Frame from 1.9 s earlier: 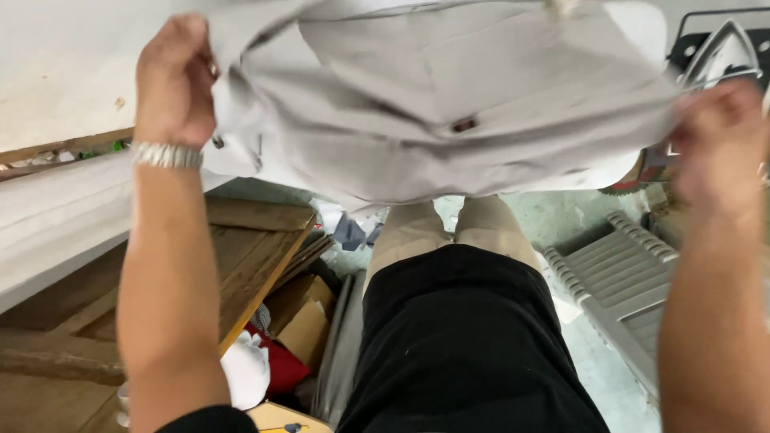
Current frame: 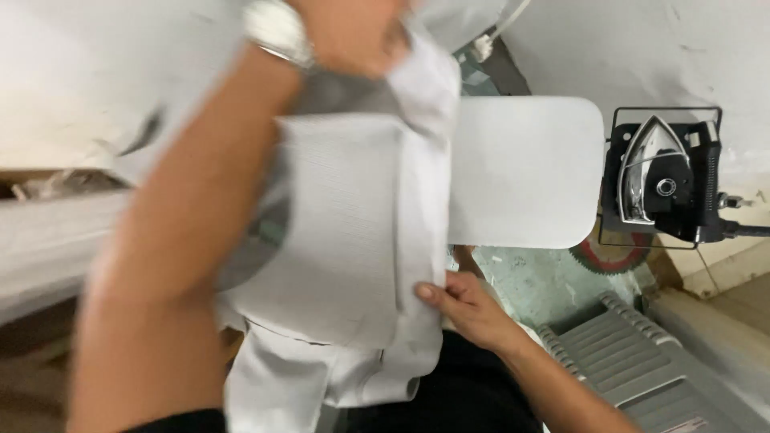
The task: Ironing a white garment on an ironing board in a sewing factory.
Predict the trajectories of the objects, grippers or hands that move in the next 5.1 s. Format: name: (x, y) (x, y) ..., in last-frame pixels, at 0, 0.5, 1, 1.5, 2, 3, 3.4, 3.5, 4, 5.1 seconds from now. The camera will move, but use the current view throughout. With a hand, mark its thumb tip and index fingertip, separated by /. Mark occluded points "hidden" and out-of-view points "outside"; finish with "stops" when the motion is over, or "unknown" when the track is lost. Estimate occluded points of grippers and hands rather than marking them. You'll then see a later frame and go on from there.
light grey-white garment: (337, 229) (336, 162) (353, 176) (353, 179) (332, 163) (341, 148) (337, 146) (335, 153) (334, 156) (328, 162)
white rectangular pressing pad: hidden hidden hidden hidden hidden hidden outside (696, 430) (460, 169) (460, 169)
left hand: (419, 66)/(416, 48) (412, 202)/(409, 172) (347, 180)/(342, 173) (411, 145)/(416, 126) (397, 215)/(406, 166) (436, 230)/(422, 221) (433, 220)/(429, 216) (429, 222)/(425, 218) (466, 255)/(459, 236) (405, 212)/(410, 197)
right hand: (420, 291)/(409, 303) (470, 248)/(475, 245) (466, 200)/(465, 157) (479, 163)/(495, 129) (464, 203)/(467, 162) unknown

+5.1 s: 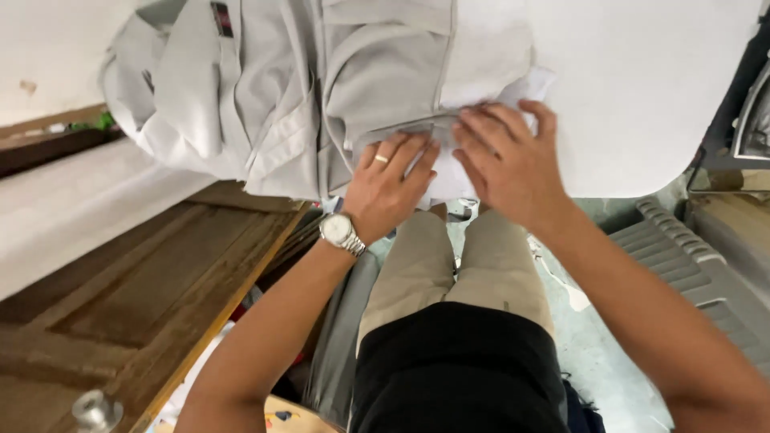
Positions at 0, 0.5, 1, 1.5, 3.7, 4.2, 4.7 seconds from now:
light grey-white garment: (313, 96) (301, 117) stops
steam iron with black handle: (756, 114) (756, 114) (756, 114) (750, 149) (502, 147) (473, 144) (458, 134)
left hand: (431, 168)/(439, 146) (455, 151)/(455, 120) (482, 160)/(469, 126) (484, 164)/(477, 119) unknown
right hand: (455, 148)/(453, 132) (476, 154)/(472, 125) unknown

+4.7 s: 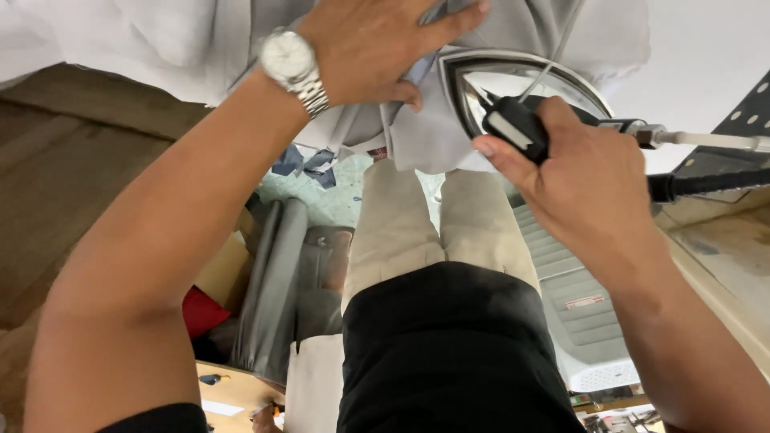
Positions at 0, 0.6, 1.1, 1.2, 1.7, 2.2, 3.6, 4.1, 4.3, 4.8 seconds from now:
steam iron with black handle: (535, 114) (519, 116) (621, 173) (616, 157) (570, 129) (533, 117) (613, 147) (582, 126) (574, 122) (364, 156)
left hand: (419, 98)/(473, 8) (334, 112)/(369, 88) (460, 121)/(471, 71) (458, 120)/(468, 69) (428, 87)/(457, 59) (418, 81)/(456, 29) (459, 123)/(463, 71) (427, 114)/(447, 64) (423, 117)/(442, 70) (247, 255)/(246, 214)
right hand: (482, 148)/(538, 137) (439, 147)/(494, 128) (584, 184)/(622, 193) (561, 170)/(596, 174) (509, 157)/(561, 142) (473, 147)/(540, 141) (558, 163)/(590, 164) (517, 153)/(573, 147) (503, 149)/(563, 142) (257, 226)/(285, 195)

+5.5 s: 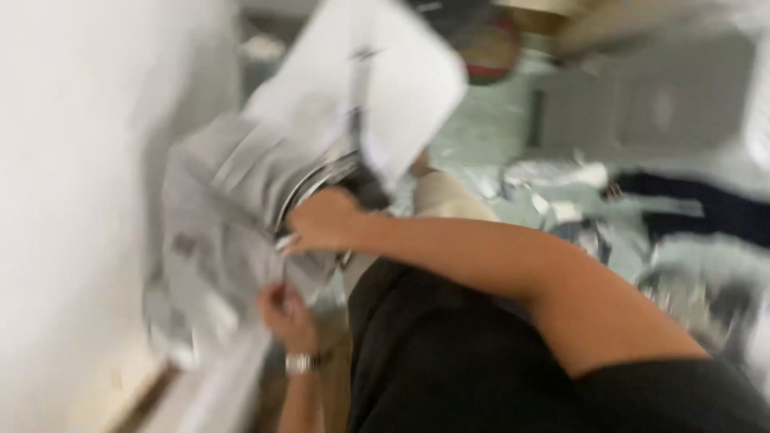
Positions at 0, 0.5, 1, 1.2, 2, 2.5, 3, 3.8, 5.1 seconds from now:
light grey-white garment: (235, 223) (235, 223) (235, 223) (235, 223) (235, 223) (235, 223) (235, 223) (235, 223) (266, 142)
steam iron with black handle: (325, 202) (374, 145) (348, 109) (342, 106) (298, 147) (264, 186) (315, 144) (452, 14) hidden
left hand: (288, 293)/(280, 286) (324, 210)/(311, 190) (347, 181)/(309, 171) (343, 181)/(306, 174) (332, 209)/(320, 210) (352, 256)/(354, 249) (333, 196)/(309, 172) (382, 155)/(368, 131) (342, 133)/(339, 108)
right hand: (279, 263)/(303, 236) (399, 173)/(426, 141) (367, 151)/(391, 118) (365, 151)/(393, 117) (336, 186)/(358, 143) (311, 212)/(333, 171) (354, 156)/(371, 122) (436, 34)/(461, 15) (386, 183)/(397, 175)

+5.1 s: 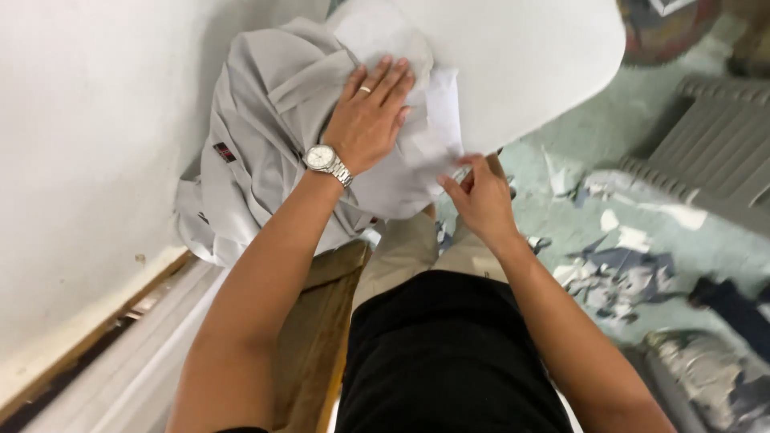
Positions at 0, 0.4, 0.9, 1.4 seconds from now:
light grey-white garment: (307, 132) (310, 142) (292, 151) (292, 151)
left hand: (407, 110)/(411, 77) (420, 150)/(409, 89) (418, 151)/(407, 91) (426, 155)/(391, 89)
right hand: (444, 177)/(459, 170) (408, 223)/(415, 227) (464, 99)/(475, 97) (549, 16)/outside

